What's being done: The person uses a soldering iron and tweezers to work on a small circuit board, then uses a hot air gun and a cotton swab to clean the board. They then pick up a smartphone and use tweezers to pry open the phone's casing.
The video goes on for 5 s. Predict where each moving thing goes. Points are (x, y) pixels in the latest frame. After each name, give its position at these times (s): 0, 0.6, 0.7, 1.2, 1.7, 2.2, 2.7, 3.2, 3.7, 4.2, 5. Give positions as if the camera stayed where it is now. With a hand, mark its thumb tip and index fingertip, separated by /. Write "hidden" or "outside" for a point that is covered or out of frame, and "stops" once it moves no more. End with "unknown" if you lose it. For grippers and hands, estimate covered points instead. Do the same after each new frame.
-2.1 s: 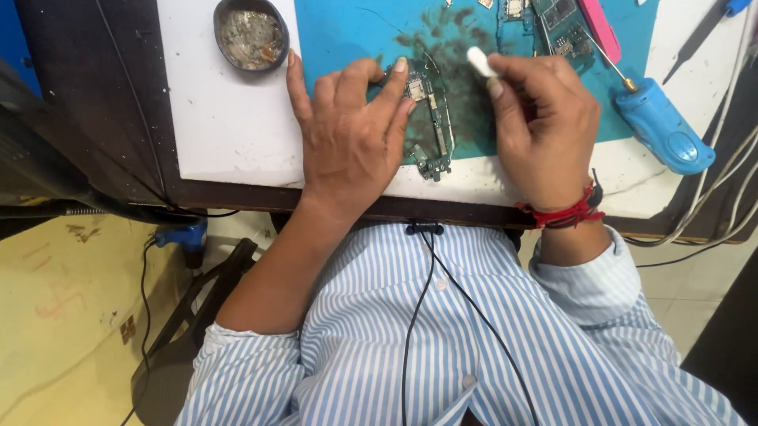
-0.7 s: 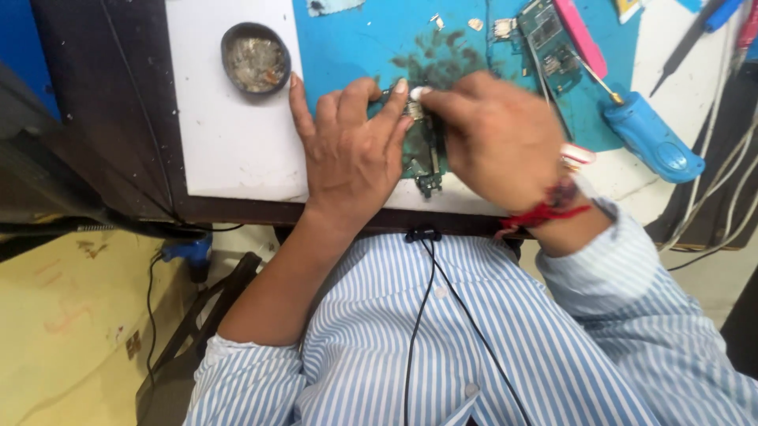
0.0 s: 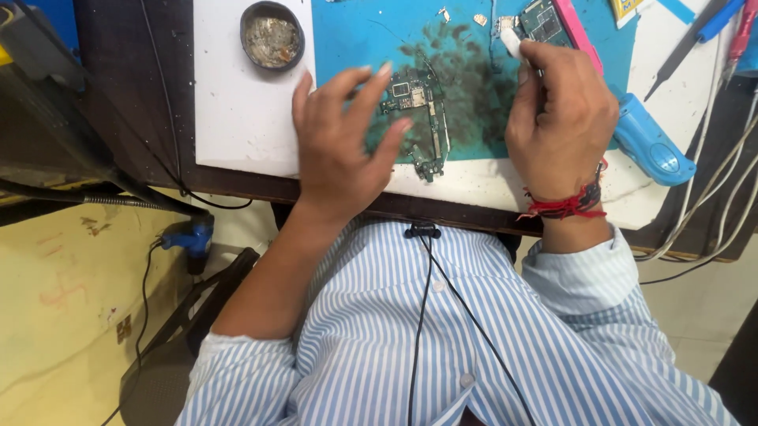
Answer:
white and red toothbrush: (513, 44) (490, 75) (488, 75) (484, 77) (482, 78) (483, 78) (486, 75) (481, 79) stops
black and yellow hot air gun: (50, 92) (32, 87) (30, 85) (26, 63) (6, 79) (186, 131) (243, 109) (346, 85) (360, 79) (367, 77) (371, 82)
left hand: (398, 129)/(378, 83) (50, 162)/(107, 140) (40, 151)/(96, 131) (32, 117)/(89, 111) outside/(98, 120) (150, 232)/(218, 154) (114, 218)/(165, 127) (269, 55)/(281, 72) (302, 38)/(307, 67) (309, 42)/(311, 66) (314, 51)/(315, 73)
right hand: (531, 71)/(527, 60) (503, 90)/(504, 81) (502, 90)/(502, 79) (496, 91)/(497, 81) (495, 92)/(494, 81) (497, 91)/(497, 84) (501, 91)/(501, 85) (495, 94)/(496, 86) stops

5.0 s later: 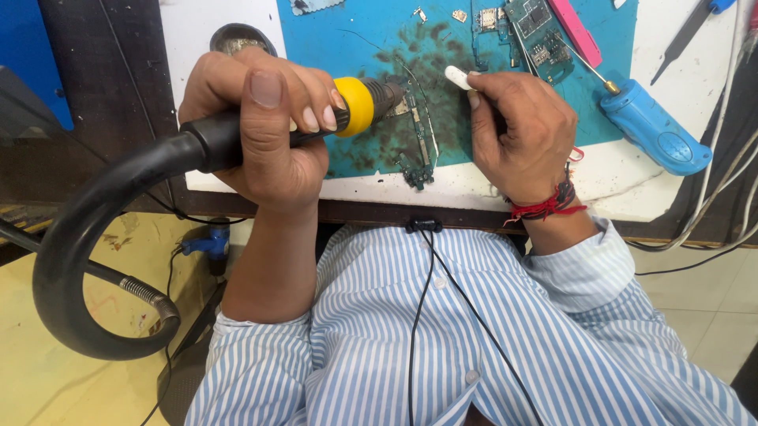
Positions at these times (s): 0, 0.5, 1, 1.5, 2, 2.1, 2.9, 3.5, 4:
black and yellow hot air gun: (310, 117) (319, 120) (324, 126) (330, 136) (333, 148) (333, 148) (318, 121) (307, 113) (294, 116)
left hand: (259, 83)/(269, 101) (273, 88)/(283, 108) (285, 95)/(289, 120) (292, 105)/(295, 129) (298, 121)/(299, 143) (297, 122)/(299, 143) (263, 92)/(274, 109) (244, 85)/(254, 103) (229, 87)/(242, 108)

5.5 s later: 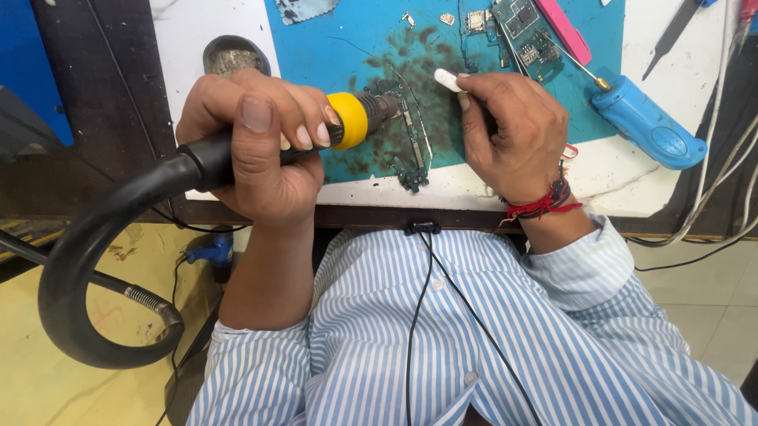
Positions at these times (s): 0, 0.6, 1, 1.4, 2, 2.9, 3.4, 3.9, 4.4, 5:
white and red toothbrush: (449, 80) (450, 81) (452, 73) (473, 54) (472, 79) (478, 50) outside (572, 16) stops
black and yellow hot air gun: (308, 130) (303, 129) (243, 179) outside (31, 99) outside stops
L-shaped phone circuit board: (403, 111) (403, 111) (403, 111) (403, 111) (403, 111) (397, 46) outside stops
blue rotary glue remover tool: (647, 122) (647, 122) (647, 122) (647, 122) (647, 122) (647, 122) (716, 73) (716, 54) stops
left hand: (251, 105)/(263, 120) (242, 92)/(256, 111) (258, 114)/(274, 137) outside (52, 158)/(110, 136) (262, 63)/(186, 9) unknown
right hand: (465, 94)/(464, 81) (466, 93)/(465, 81) (466, 90)/(463, 78) (480, 78)/(477, 68) (481, 101)/(477, 85) (469, 73)/(474, 50) outside (486, 133)/(511, 103) (483, 131)/(502, 103) (468, 85)/(450, 85)

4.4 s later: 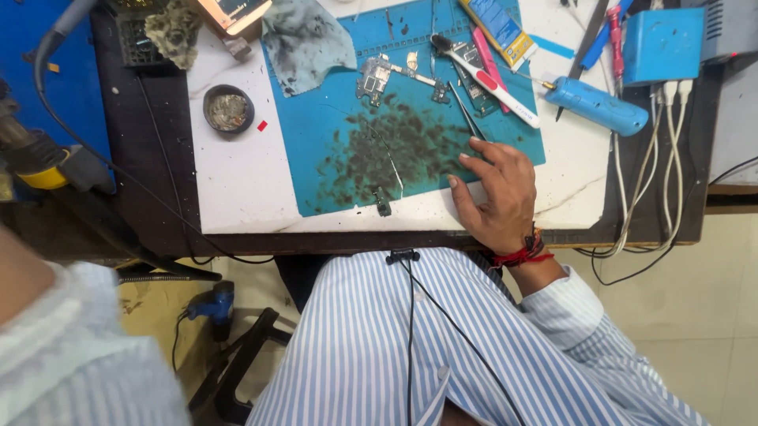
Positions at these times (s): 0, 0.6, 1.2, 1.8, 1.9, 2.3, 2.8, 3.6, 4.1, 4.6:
blue smartphone: hidden (375, 138) (382, 169) (330, 166) (327, 170) (330, 187) (336, 167) (396, 174) (355, 189) (370, 199)
small green charging board: (383, 204) (383, 204) (383, 204) (383, 204) (413, 212) (404, 211) hidden hidden hidden hidden
left hand: (103, 95)/(43, 41) (371, 176)/(367, 130) (339, 189)/(363, 147) (236, 156)/(341, 142) (237, 154)/(340, 148) (223, 172)/(346, 159) (246, 156)/(345, 148) (374, 240)/(325, 131) (389, 207)/(388, 161) (392, 222)/(401, 176)
right hand: (455, 181)/(466, 158) (436, 146)/(424, 147) (479, 77)/(456, 64) (416, 196)/(416, 180) (409, 212)/(416, 188) (406, 206)/(413, 183) (414, 203)/(400, 179) (446, 202)/(430, 196) unknown

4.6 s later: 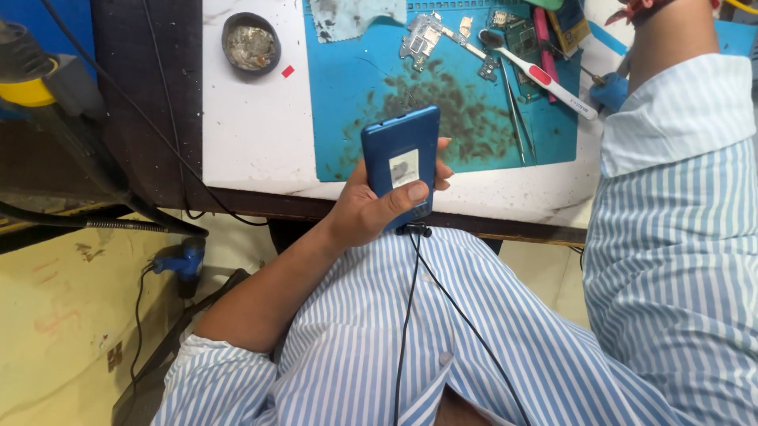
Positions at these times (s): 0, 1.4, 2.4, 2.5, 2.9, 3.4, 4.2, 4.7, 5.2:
blue smartphone: (400, 163) (450, 203) (393, 181) (401, 200) (436, 209) (475, 210) (466, 211) (451, 223) (451, 226)
metal tweezers: (518, 115) (518, 115) (518, 115) (525, 111) (615, 120) (625, 127) (599, 106) (560, 177) (565, 162)
left hand: (422, 190)/(436, 143) (425, 204)/(473, 156) (375, 158)/(397, 149) (408, 176)/(409, 158) (394, 161)/(484, 176) (437, 196)/(498, 220) (440, 190)/(490, 204) (430, 180)/(483, 228) (435, 180)/(480, 230)

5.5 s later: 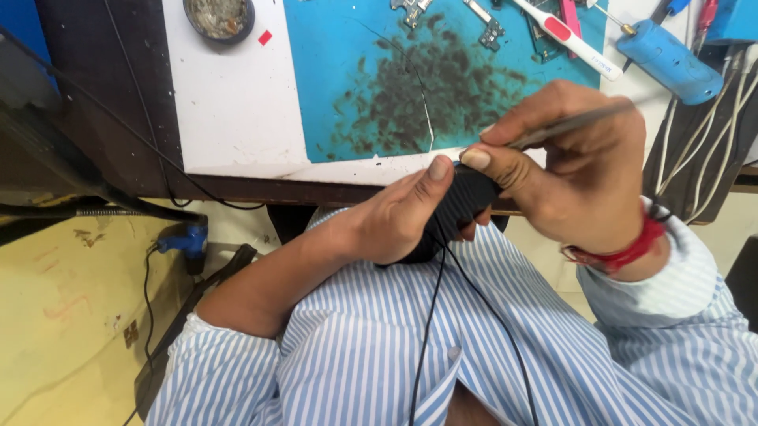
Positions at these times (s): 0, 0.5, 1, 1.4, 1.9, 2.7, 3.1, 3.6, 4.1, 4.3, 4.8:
blue smartphone: (456, 207) (471, 210) (443, 192) (455, 173) (440, 125) (414, 236) (423, 245) (431, 261) (432, 284) (434, 286) (437, 258)
metal tweezers: (563, 125) (618, 94) (585, 77) (517, 87) stops
left hand: (434, 158)/(488, 205) (453, 168)/(497, 218) (435, 167)/(483, 172) (460, 222)/(483, 165) (351, 87)/(368, 51) (445, 141)/(435, 165) (416, 135)/(451, 175) (440, 155)/(467, 181) (450, 174)/(473, 193) (438, 180)/(477, 191) (485, 249)/(467, 140)
right hand: (477, 163)/(499, 145) (479, 167)/(496, 151) (550, 97)/(557, 93) (528, 125)/(515, 98) (507, 159)/(529, 131) (461, 310)/(449, 302) (455, 319)/(448, 304) (461, 316)/(456, 295) (470, 235)/(464, 225) (464, 213)/(463, 203) (468, 220)/(476, 181)

